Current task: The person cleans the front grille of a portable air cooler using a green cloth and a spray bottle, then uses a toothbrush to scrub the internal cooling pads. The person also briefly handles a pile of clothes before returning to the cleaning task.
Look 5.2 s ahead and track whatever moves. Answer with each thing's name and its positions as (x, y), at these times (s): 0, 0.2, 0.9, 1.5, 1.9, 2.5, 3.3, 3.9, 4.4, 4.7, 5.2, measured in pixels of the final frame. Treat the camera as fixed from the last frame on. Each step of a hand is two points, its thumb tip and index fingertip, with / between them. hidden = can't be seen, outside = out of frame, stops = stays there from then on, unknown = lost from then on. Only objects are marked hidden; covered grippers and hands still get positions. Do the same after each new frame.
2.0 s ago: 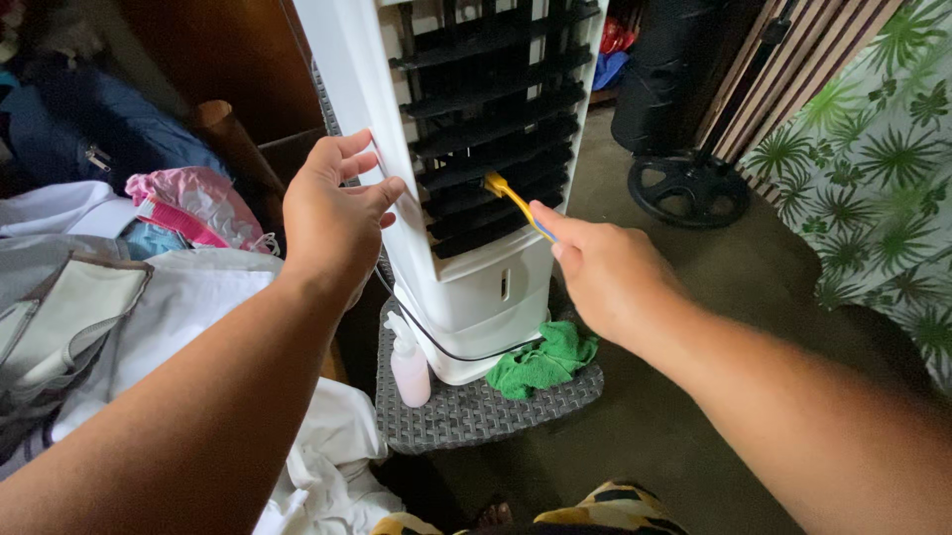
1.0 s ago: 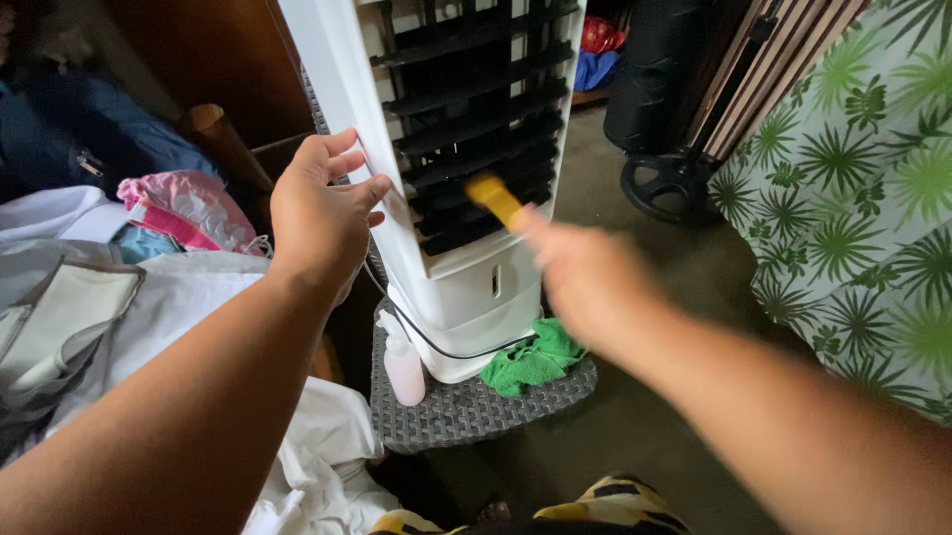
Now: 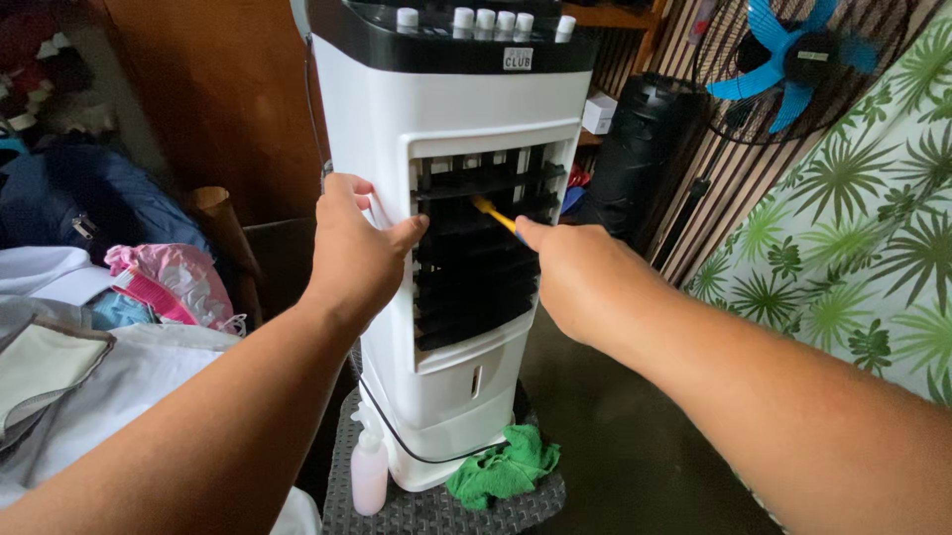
yellow and blue toothbrush: (509, 224) (508, 217) (521, 236) (534, 222) (539, 226) (514, 223) (537, 239) (556, 201) (547, 184) (552, 213) (560, 202)
left hand: (419, 221)/(362, 188) (418, 225)/(360, 191) (425, 229)/(368, 196) (423, 224)/(366, 189) (419, 226)/(363, 195) (426, 223)/(369, 191) (426, 222)/(369, 187) (427, 227)/(370, 191) (422, 225)/(365, 189) (420, 222)/(362, 184) (469, 263)/(467, 219)
right hand: (554, 265)/(516, 219) (566, 244)/(525, 217) (554, 265)/(528, 227) (572, 243)/(532, 212) (582, 238)/(540, 220) (553, 242)/(518, 216) (575, 244)/(532, 229) (587, 246)/(567, 205) (602, 208)/(568, 187) (591, 228)/(558, 211) (597, 215)/(569, 198)

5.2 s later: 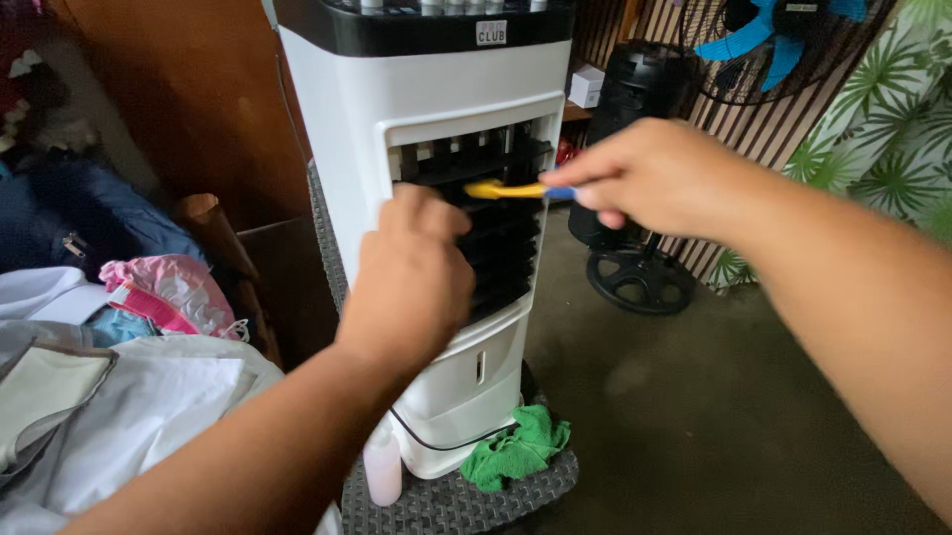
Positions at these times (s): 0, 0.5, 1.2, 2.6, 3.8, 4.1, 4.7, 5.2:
yellow and blue toothbrush: (538, 190) (521, 200) (544, 205) (263, 281) (392, 285) (386, 294) (395, 278) (380, 268)
left hand: (446, 257)/(440, 212) (472, 274)/(477, 219) (469, 282)/(472, 246) (268, 287)/(277, 307) (304, 243)/(285, 275) (294, 245)/(276, 265) (292, 257)/(267, 260) (295, 268)/(273, 262)
right hand: (576, 201)/(548, 186) (567, 182)/(543, 189) (592, 216)/(578, 211) (440, 319)/(409, 329) (410, 293)/(381, 273) (388, 294)/(367, 275) (380, 285)/(348, 267) (383, 279)/(361, 283)

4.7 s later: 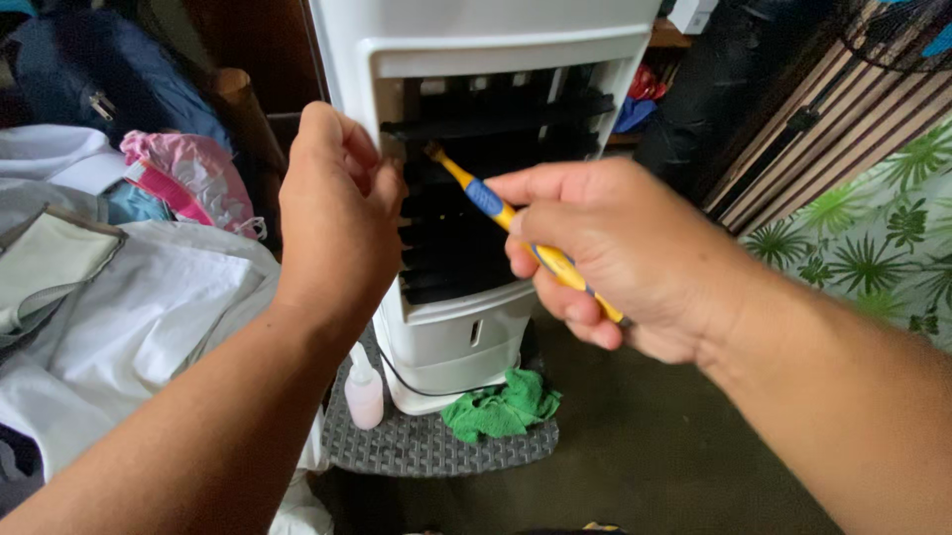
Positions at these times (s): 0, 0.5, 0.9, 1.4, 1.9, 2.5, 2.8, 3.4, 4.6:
yellow and blue toothbrush: (510, 220) (496, 204) (503, 212) (523, 194) (508, 180) (560, 161) (520, 170) (618, 159) (599, 125)
left hand: (387, 165)/(361, 165) (388, 178)/(366, 168) (394, 182)/(373, 174) (395, 176)/(374, 165) (398, 174)/(375, 170) (408, 174)/(391, 168) (435, 194)/(421, 180) (447, 208)/(438, 157) (462, 223)/(461, 178)
right hand: (495, 227)/(453, 192) (501, 221)/(468, 217) (520, 229)/(487, 224) (575, 219)/(513, 184) (542, 203)/(495, 162) (613, 196)/(570, 149) (551, 191)/(497, 142) (647, 200)/(617, 153) (651, 157)/(612, 122)

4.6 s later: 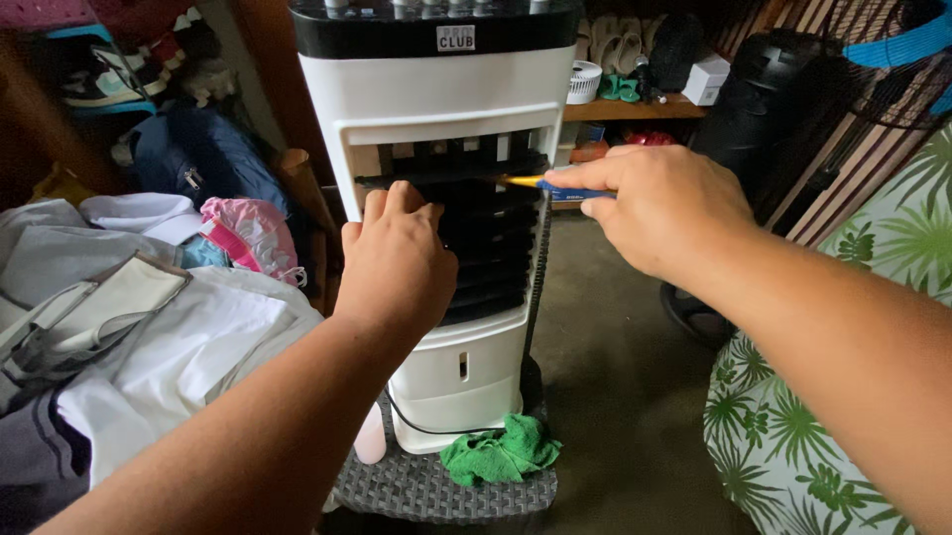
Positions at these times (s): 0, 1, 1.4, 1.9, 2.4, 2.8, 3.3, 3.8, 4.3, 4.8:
yellow and blue toothbrush: (547, 184) (537, 188) (561, 222) (499, 248) (523, 253) (446, 277) (527, 244) (578, 264) (503, 275) (449, 280)
left hand: (434, 256)/(439, 221) (433, 257)/(429, 230) (432, 270)/(430, 213) (388, 262)/(379, 224) (389, 261)/(385, 235) (367, 260)/(361, 235) (359, 250)/(347, 234) (360, 249)/(350, 229) (364, 247)/(354, 228) (372, 234)/(356, 226)
right hand: (590, 212)/(559, 182) (588, 196)/(557, 181) (583, 271)/(567, 230) (546, 291)/(535, 244) (532, 297)/(532, 246) (470, 330)/(468, 278) (519, 285)/(520, 237) (575, 315)/(585, 274) (504, 325)/(510, 279) (471, 326)/(450, 279)

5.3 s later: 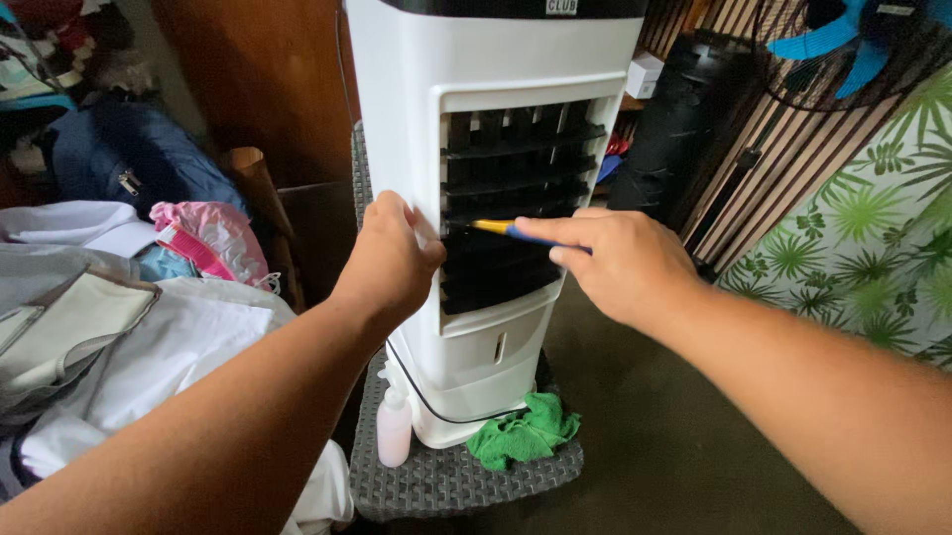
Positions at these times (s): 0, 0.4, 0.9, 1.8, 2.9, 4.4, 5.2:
yellow and blue toothbrush: (513, 229) (524, 251) (506, 212) (556, 205) (554, 199) (627, 199) (566, 205)
left hand: (434, 245)/(406, 216) (440, 237)/(403, 215) (437, 228)/(395, 216) (443, 228)/(403, 210) (445, 225)/(405, 206) (483, 284)/(484, 221) (479, 285)/(477, 220)
right hand: (553, 260)/(520, 228) (565, 273)/(539, 253) (556, 248)/(527, 220) (599, 227)/(576, 205) (594, 199)/(570, 191) (654, 213)/(632, 204) (607, 220)/(583, 200)

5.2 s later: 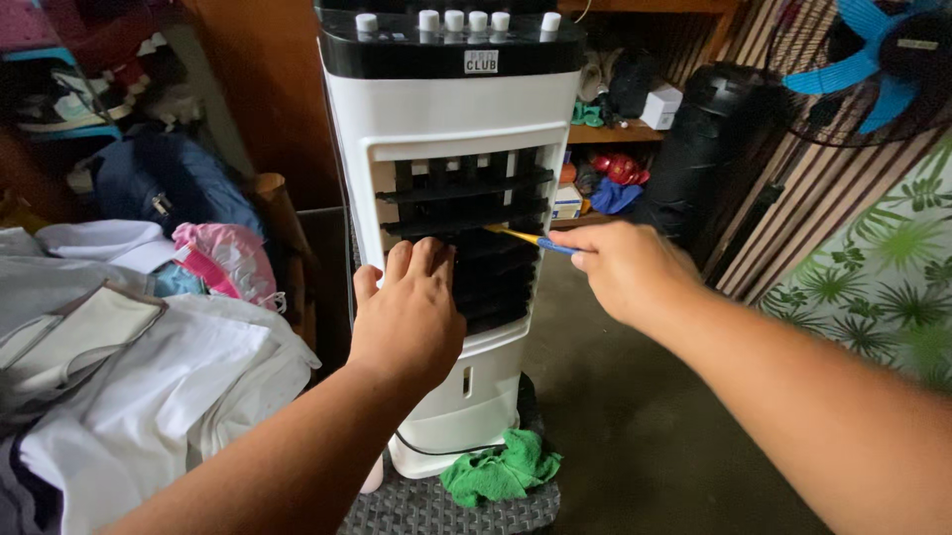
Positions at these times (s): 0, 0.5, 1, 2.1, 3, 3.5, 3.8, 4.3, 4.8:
yellow and blue toothbrush: (540, 241) (546, 216) (560, 216) (566, 219) (525, 312) (546, 245) (581, 254) (514, 240) (514, 238)
left hand: (444, 313)/(447, 251) (461, 309)/(458, 252) (478, 300)/(472, 252) (480, 308)/(489, 243) (473, 317)/(472, 248) (429, 280)/(397, 266) (416, 264)/(384, 245) (398, 244)/(382, 252) (397, 252)/(384, 256)
right hand: (578, 258)/(557, 237) (589, 233)/(561, 221) (601, 212)/(570, 211) (607, 211)/(574, 214) (581, 333)/(555, 299) (591, 263)/(564, 241) (620, 273)/(597, 251) (564, 254)/(532, 244) (567, 243)/(533, 236)

